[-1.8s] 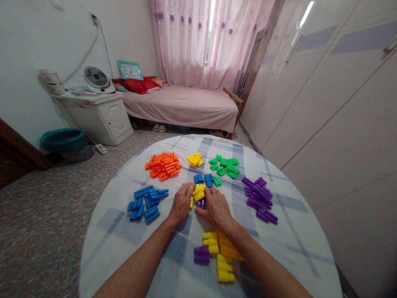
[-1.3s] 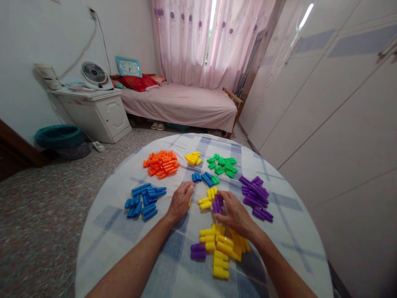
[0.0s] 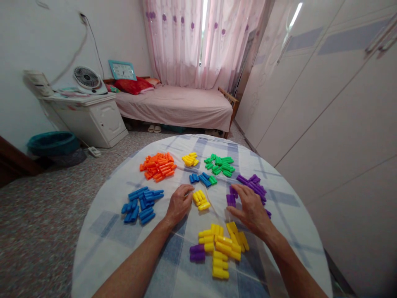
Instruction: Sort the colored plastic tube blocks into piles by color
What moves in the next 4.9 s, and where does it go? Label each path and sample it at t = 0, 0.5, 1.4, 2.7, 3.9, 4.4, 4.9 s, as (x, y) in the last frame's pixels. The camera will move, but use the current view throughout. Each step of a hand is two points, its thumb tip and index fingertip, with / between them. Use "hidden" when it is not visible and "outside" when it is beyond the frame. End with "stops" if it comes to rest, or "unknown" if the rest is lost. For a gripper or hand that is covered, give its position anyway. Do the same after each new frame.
small bunch of purple tube blocks: (232, 197) (256, 178) stops
small bunch of yellow tube blocks: (201, 200) (201, 200) (199, 198) (224, 217) stops
purple tube block: (197, 252) (197, 252) (197, 252) (195, 248) (249, 195) hidden hidden
left hand: (191, 193)/(196, 190) (192, 194)/(196, 191) (191, 192)/(195, 189) (186, 188)/(190, 184) (187, 189)/(192, 186) (181, 184)/(185, 181) (179, 181)/(185, 181)
right hand: (231, 205)/(231, 187) (251, 179)/(258, 171) (198, 204)/(197, 194) (197, 255)/(191, 248) (247, 194)/(248, 187) (202, 204)/(197, 194) (192, 205)/(190, 202)

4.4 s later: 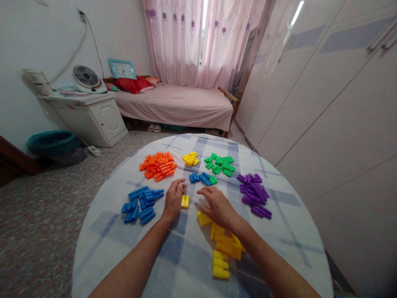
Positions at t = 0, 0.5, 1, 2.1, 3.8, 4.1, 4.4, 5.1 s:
yellow tube block: (185, 201) (187, 202) (197, 205) (199, 227) stops
blue tube block: (194, 177) (194, 177) (194, 177) (194, 177) (194, 177) (194, 177) (195, 178) (136, 189)
left hand: (181, 184)/(185, 180) (179, 181)/(185, 181) (181, 182)/(187, 182) (194, 197)/(199, 193) unknown
right hand: (202, 204)/(197, 194) (192, 205)/(190, 202) (196, 211)/(192, 200) (232, 199)/(226, 199) stops

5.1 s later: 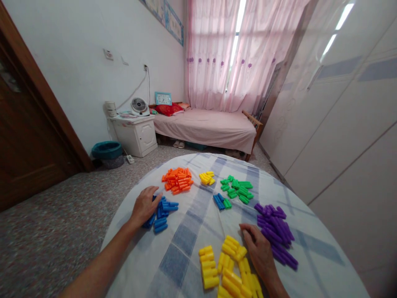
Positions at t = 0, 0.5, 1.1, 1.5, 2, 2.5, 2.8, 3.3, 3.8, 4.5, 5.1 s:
small bunch of yellow tube blocks: (234, 248) (234, 248) (234, 248) (234, 248) (234, 248) (234, 248) (234, 248) (234, 248) (226, 236) hidden hidden
yellow tube block: (206, 252) (206, 252) (206, 252) (206, 252) (206, 252) (206, 252) (206, 252) (206, 252) (203, 244) hidden hidden
blue tube block: (219, 201) (220, 201) (164, 196) (155, 204) (160, 195) (160, 195) (160, 195) hidden hidden hidden hidden
green tube block: (227, 204) (227, 204) (227, 204) (227, 204) (227, 204) (226, 202) (236, 187) hidden hidden hidden hidden
pile of blue tube blocks: (161, 214) (161, 214) (161, 214) (161, 214) (161, 214) (161, 214) (161, 214) (163, 213) (188, 229) (201, 224) (207, 221)
large pile of yellow tube blocks: (230, 271) (230, 271) (230, 271) (230, 271) (230, 271) (230, 271) (230, 271) (230, 271) (218, 260) (217, 233) (219, 232)
pile of purple tube blocks: (275, 231) (275, 231) (275, 231) (275, 231) (275, 231) (275, 231) (275, 231) (275, 231) (275, 231) (274, 231) (239, 226)
left hand: (161, 194)/(160, 189) (223, 210)/(225, 193) (171, 201)/(170, 188) (157, 209)/(156, 197) (154, 199)/(156, 192) (152, 197)/(157, 194) (153, 197)/(158, 195) (160, 202)/(163, 194) (187, 217)/(189, 210) (167, 191)/(169, 187) (204, 216)/(205, 206)
right hand: (245, 233)/(240, 229) (245, 232)/(240, 229) (245, 232)/(240, 229) (245, 232)/(240, 229) (244, 231)/(239, 227) (226, 206)/(227, 201) (235, 189)/(236, 184) (260, 263)/(264, 247) (221, 267)/(235, 240) (297, 227)/(297, 220) (244, 219)/(242, 212)

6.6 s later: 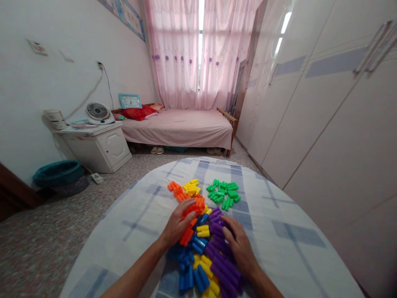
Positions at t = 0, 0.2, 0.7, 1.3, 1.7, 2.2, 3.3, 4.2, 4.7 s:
pile of purple tube blocks: (220, 252) (223, 255) (223, 228) (223, 228) (223, 228) hidden hidden hidden hidden
pile of orange tube blocks: (190, 214) (190, 215) (190, 219) (195, 224) (198, 238) hidden hidden hidden hidden
pile of green tube blocks: (223, 194) (223, 194) (224, 195) (219, 207) (222, 226) hidden hidden hidden hidden
small pile of yellow tube blocks: (192, 188) (192, 188) (191, 190) (203, 204) hidden hidden hidden hidden hidden
heap of mixed-color tube blocks: (203, 244) (202, 239) (203, 223) (203, 227) (208, 250) (208, 252) (209, 251) (211, 253) (208, 257)
left hand: (195, 213)/(198, 204) (216, 232)/(222, 217) (171, 187)/(175, 183) (213, 186)/(216, 183) (217, 216)/(222, 202) outside/(213, 297) (172, 224)/(172, 212) (217, 231)/(219, 222) outside/(187, 275)
right hand: (224, 228)/(220, 219) (227, 228)/(219, 218) (238, 188)/(234, 185) (215, 190)/(210, 186) (220, 220)/(214, 209) outside (256, 235)/(258, 224) (229, 224)/(223, 213) outside/(250, 272)

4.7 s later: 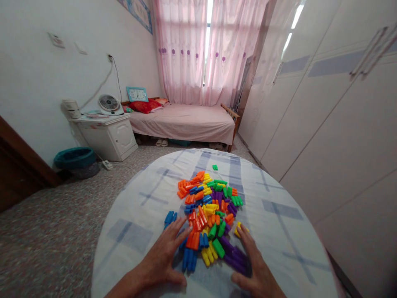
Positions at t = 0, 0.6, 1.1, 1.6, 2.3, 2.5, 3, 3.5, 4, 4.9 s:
heap of mixed-color tube blocks: (208, 217) (208, 200) (207, 195) (206, 197) (205, 203) (206, 202) (214, 200) (214, 206) (212, 205) (212, 202)
left hand: (187, 285)/(192, 227) (209, 216)/(210, 201) (201, 184)/(197, 171) (179, 185)/(179, 180) (191, 179)/(190, 175) (191, 176)/(191, 173) (219, 177)/(224, 174) (193, 222)/(186, 201) (210, 197)/(205, 185) (200, 236)/(203, 206)
right hand: (233, 269)/(239, 228) (215, 220)/(215, 202) (218, 183)/(220, 176) (216, 168)/(217, 165) (195, 173)/(196, 173) (198, 171)/(199, 174) (226, 168)/(219, 168) (244, 191)/(243, 187) (225, 191)/(225, 186) (213, 236)/(216, 208)

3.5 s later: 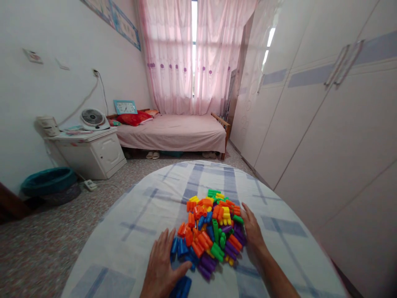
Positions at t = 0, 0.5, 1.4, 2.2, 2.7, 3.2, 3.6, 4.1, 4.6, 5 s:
heap of mixed-color tube blocks: (210, 232) (207, 233) (207, 228) (206, 217) (201, 220) (201, 221) (201, 218) (203, 215) (201, 213) (200, 214)
left hand: (187, 256)/(177, 228) (205, 222)/(199, 207) (195, 276)/(197, 236) (185, 200)/(183, 194) (182, 205)/(184, 198) (197, 272)/(194, 230) (212, 270)/(218, 245) (201, 225)/(206, 217) (191, 217)/(195, 213) (192, 217)/(195, 213)
right hand: (241, 210)/(240, 203) (221, 213)/(220, 204) (210, 274)/(212, 236) (230, 199)/(230, 194) (221, 201)/(220, 195) (227, 220)/(230, 210) (233, 218)/(230, 210) (228, 216)/(231, 204) (220, 209)/(222, 201) (223, 206)/(223, 201)

